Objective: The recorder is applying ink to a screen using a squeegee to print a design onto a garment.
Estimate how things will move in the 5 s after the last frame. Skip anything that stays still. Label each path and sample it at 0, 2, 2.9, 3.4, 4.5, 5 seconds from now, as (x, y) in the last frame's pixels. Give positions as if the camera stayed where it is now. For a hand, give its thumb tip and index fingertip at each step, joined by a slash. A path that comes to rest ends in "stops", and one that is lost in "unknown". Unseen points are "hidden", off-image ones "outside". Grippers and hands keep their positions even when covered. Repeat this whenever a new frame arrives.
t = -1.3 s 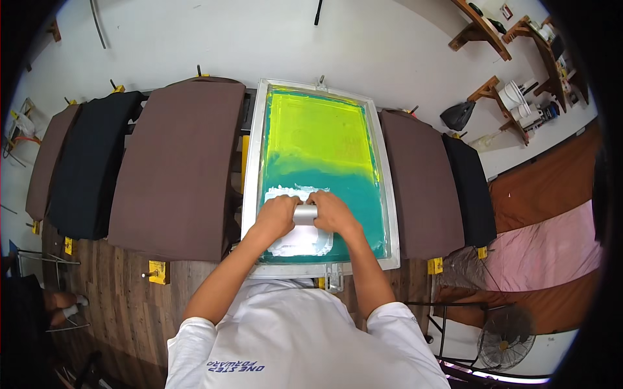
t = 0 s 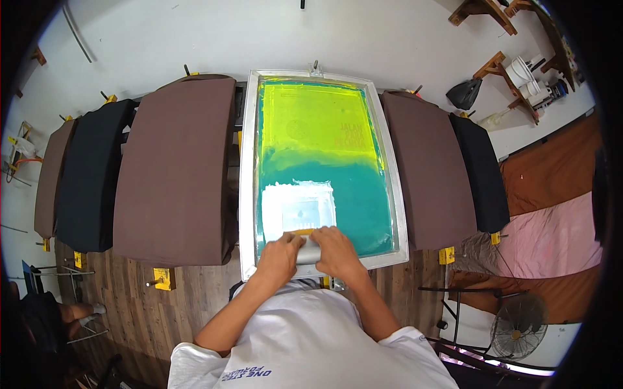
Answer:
metal-handled squeegee: (308, 249) (306, 198) (301, 238) (301, 251) (303, 262) (303, 262)
left hand: (290, 260)/(301, 242) (286, 207)/(292, 198) (282, 243)/(293, 231) (294, 271)/(297, 245) (247, 236)/(243, 237) (241, 229)/(238, 242)
right hand: (323, 257)/(315, 241) (319, 206)/(311, 197) (315, 245)/(310, 234) (315, 267)/(308, 243) (397, 225)/(396, 228) (397, 218)/(390, 224)

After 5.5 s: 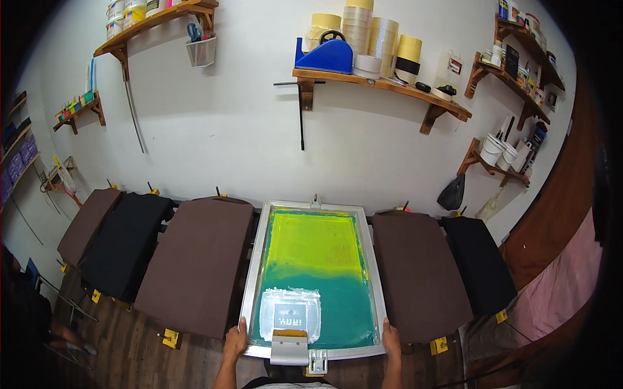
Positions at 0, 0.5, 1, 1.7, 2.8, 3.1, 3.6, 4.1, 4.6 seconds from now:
metal-handled squeegee: (289, 348) (283, 348) (199, 324) (159, 314) (169, 321) (170, 323) (171, 321) (159, 315) (160, 311)
aluminium-framed green and yellow printing screen: (314, 273) (312, 267) (247, 253) (209, 261) (214, 264) stops
left hand: (243, 318)/(240, 330) (227, 312)/(234, 325) (154, 283)/(165, 296) (130, 275)/(142, 287) (139, 288)/(149, 298) (141, 289)/(152, 299) (144, 291)/(153, 303) (152, 335)/(155, 310) (151, 307)/(160, 301)
right hand: (387, 318)/(382, 328) (395, 318)/(388, 326) (325, 318)/(317, 323) (269, 320)/(267, 328) (271, 323)/(272, 329) (266, 323)/(272, 331) (264, 321)/(272, 333) (165, 336)/(165, 316) (168, 316)/(170, 307)

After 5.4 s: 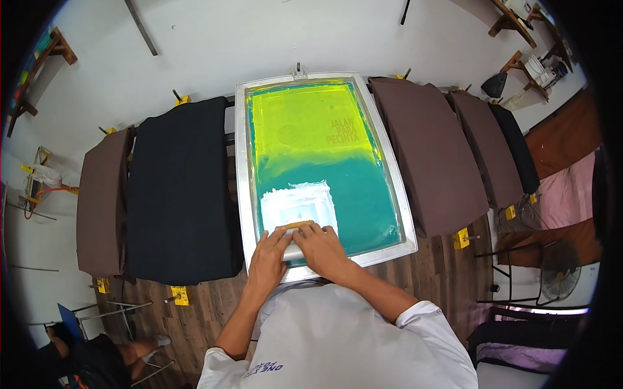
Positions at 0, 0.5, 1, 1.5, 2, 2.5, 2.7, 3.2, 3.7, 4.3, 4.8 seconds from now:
metal-handled squeegee: (296, 243) (306, 244) (305, 261) (296, 245) (293, 233) (313, 265) (305, 230) (308, 258) (306, 238) (296, 223) (301, 242)
left hand: (280, 259)/(292, 234) (291, 253)/(303, 234) (290, 274)/(302, 250) (281, 252)/(293, 233) (282, 242)/(291, 232) (295, 275)/(303, 255) (286, 236)/(296, 219) (291, 267)/(303, 247) (291, 244)/(302, 228) (278, 229)/(288, 211) (282, 251)/(295, 229)
right hand: (308, 248)/(299, 236) (324, 257)/(308, 236) (322, 267)/(308, 251) (309, 248)/(301, 234) (313, 238)/(304, 230) (328, 272)/(311, 253) (321, 233)/(305, 219) (325, 258)/(309, 248) (323, 241)/(310, 225) (311, 225)/(299, 212) (315, 244)/(301, 231)

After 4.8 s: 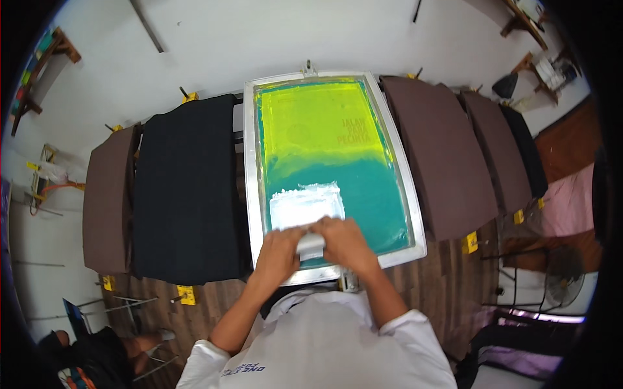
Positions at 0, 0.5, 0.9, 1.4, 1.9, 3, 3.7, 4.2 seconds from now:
metal-handled squeegee: (311, 244) (308, 267) (303, 230) (303, 245) (312, 264) (317, 258) (312, 219) (317, 262)
left hand: (291, 253)/(305, 230) (289, 282)/(303, 256) (288, 238)/(301, 216) (290, 252)/(302, 230) (294, 280)/(306, 252) (302, 273)/(311, 252) (292, 227)/(304, 211) (297, 270)/(313, 255)
right hand: (325, 246)/(310, 232) (323, 273)/(312, 259) (319, 230)/(309, 218) (320, 246)/(309, 233) (329, 272)/(315, 255) (336, 274)/(319, 251) (325, 224)/(316, 210) (335, 264)/(323, 253)

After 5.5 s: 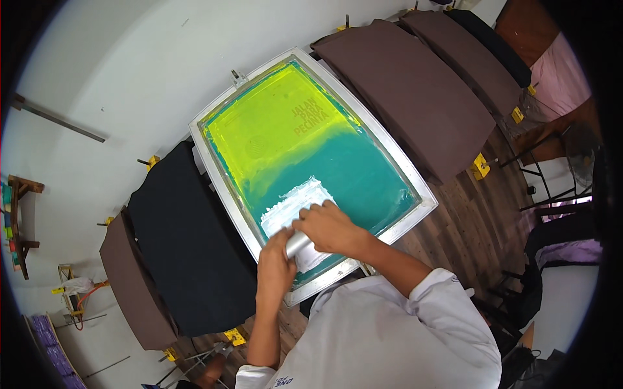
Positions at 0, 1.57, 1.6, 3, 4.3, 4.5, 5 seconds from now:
metal-handled squeegee: (297, 242) (323, 256) (325, 260) (314, 236) (299, 239) (294, 237) (319, 263)
left hand: (288, 256)/(291, 229) (313, 276)/(310, 248) (319, 285)/(315, 256) (303, 254)/(304, 230) (286, 255)/(289, 233) (282, 255)/(283, 232) (308, 279)/(309, 258)
right hand: (313, 236)/(302, 228) (343, 258)/(318, 243) (349, 266)/(324, 250) (334, 234)/(315, 223) (314, 233)/(299, 227) (310, 231)/(296, 225) (337, 255)/(322, 251)

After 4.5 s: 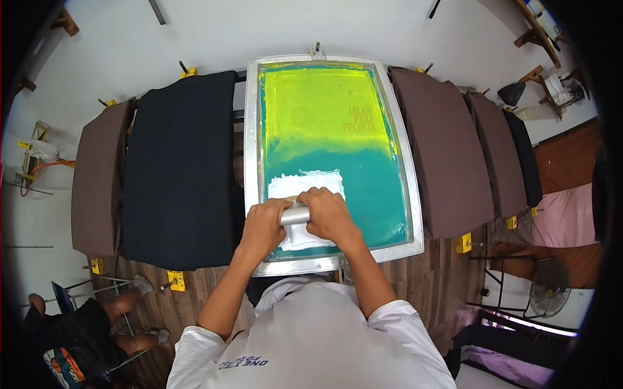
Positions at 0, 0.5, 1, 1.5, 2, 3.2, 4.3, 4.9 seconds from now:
metal-handled squeegee: (296, 214) (307, 249) (314, 252) (318, 218) (317, 232) (305, 246) (298, 228) (304, 206)
left hand: (275, 224)/(289, 204) (290, 259)/(302, 240) (294, 271)/(310, 245) (298, 228)/(312, 212) (293, 238)/(308, 222) (285, 257)/(305, 234) (280, 240)/(296, 217) (287, 211)/(300, 195)
right hand: (313, 217)/(304, 205) (326, 251)/(314, 240) (333, 266)/(318, 243) (336, 232)/(326, 210) (334, 238)/(319, 220) (324, 252)/(313, 236) (312, 228)/(303, 217) (319, 210)/(311, 195)

